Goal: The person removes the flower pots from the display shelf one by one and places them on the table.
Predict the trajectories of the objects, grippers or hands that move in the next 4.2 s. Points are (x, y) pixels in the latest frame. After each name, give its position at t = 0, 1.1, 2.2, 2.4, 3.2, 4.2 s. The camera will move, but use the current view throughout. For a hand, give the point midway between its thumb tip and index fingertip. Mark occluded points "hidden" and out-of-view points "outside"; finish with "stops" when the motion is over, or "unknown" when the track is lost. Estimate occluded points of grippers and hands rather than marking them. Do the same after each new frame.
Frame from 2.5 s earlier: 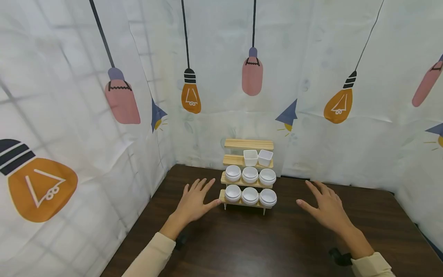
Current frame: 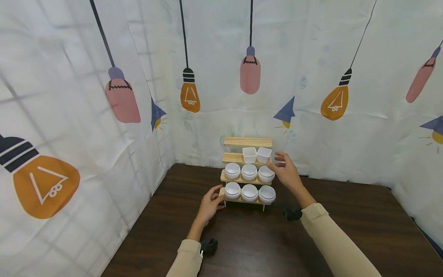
small white square flower pot: (264, 155) (264, 155) (265, 155) (266, 155) (271, 156) (281, 160)
right hand: (267, 158) (260, 151) (261, 153) (262, 153) (267, 153) (277, 158)

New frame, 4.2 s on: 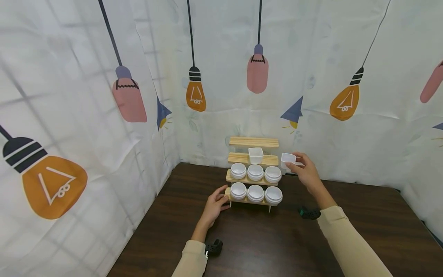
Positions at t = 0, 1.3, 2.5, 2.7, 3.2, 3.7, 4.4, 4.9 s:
small white square flower pot: (288, 161) (298, 180) (302, 182) stops
right hand: (285, 158) (295, 178) (300, 182) stops

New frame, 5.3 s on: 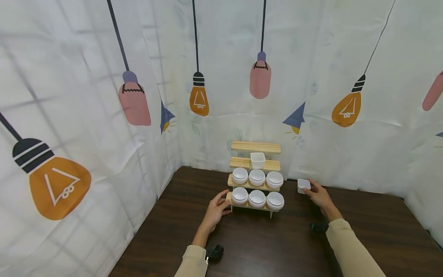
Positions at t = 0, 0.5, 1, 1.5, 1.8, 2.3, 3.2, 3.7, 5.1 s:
right hand: (303, 185) (303, 185) (307, 187) (310, 190) (307, 181) (297, 169) (286, 161) (277, 158) (256, 155)

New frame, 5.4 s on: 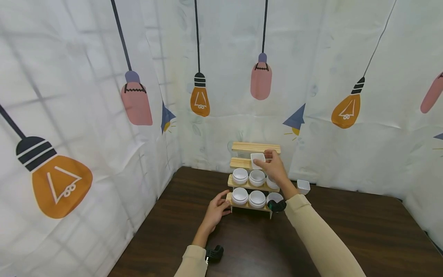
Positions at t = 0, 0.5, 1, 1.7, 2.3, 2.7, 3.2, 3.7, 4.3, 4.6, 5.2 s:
small white square flower pot: (258, 161) (258, 161) (258, 160) (258, 160) (258, 160) (258, 159) (262, 158) (265, 158) (268, 159) (272, 160) (281, 165)
right hand: (253, 156) (251, 158) (251, 158) (252, 158) (252, 158) (252, 157) (255, 155) (258, 155) (262, 157) (265, 157) (274, 162)

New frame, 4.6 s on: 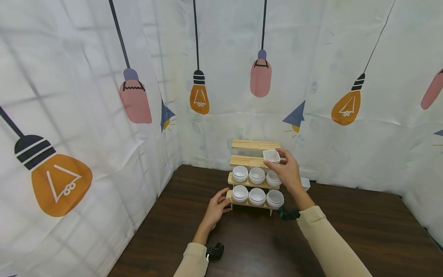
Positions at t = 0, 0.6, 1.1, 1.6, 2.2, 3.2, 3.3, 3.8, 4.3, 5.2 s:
small white square flower pot: (271, 158) (280, 162) (287, 166) (292, 169) (298, 175) (305, 184) (305, 185) (309, 188) (312, 191) (319, 192)
right hand: (265, 155) (274, 160) (280, 163) (286, 167) (292, 172) (300, 182) (301, 183) (305, 186) (309, 188) (317, 191)

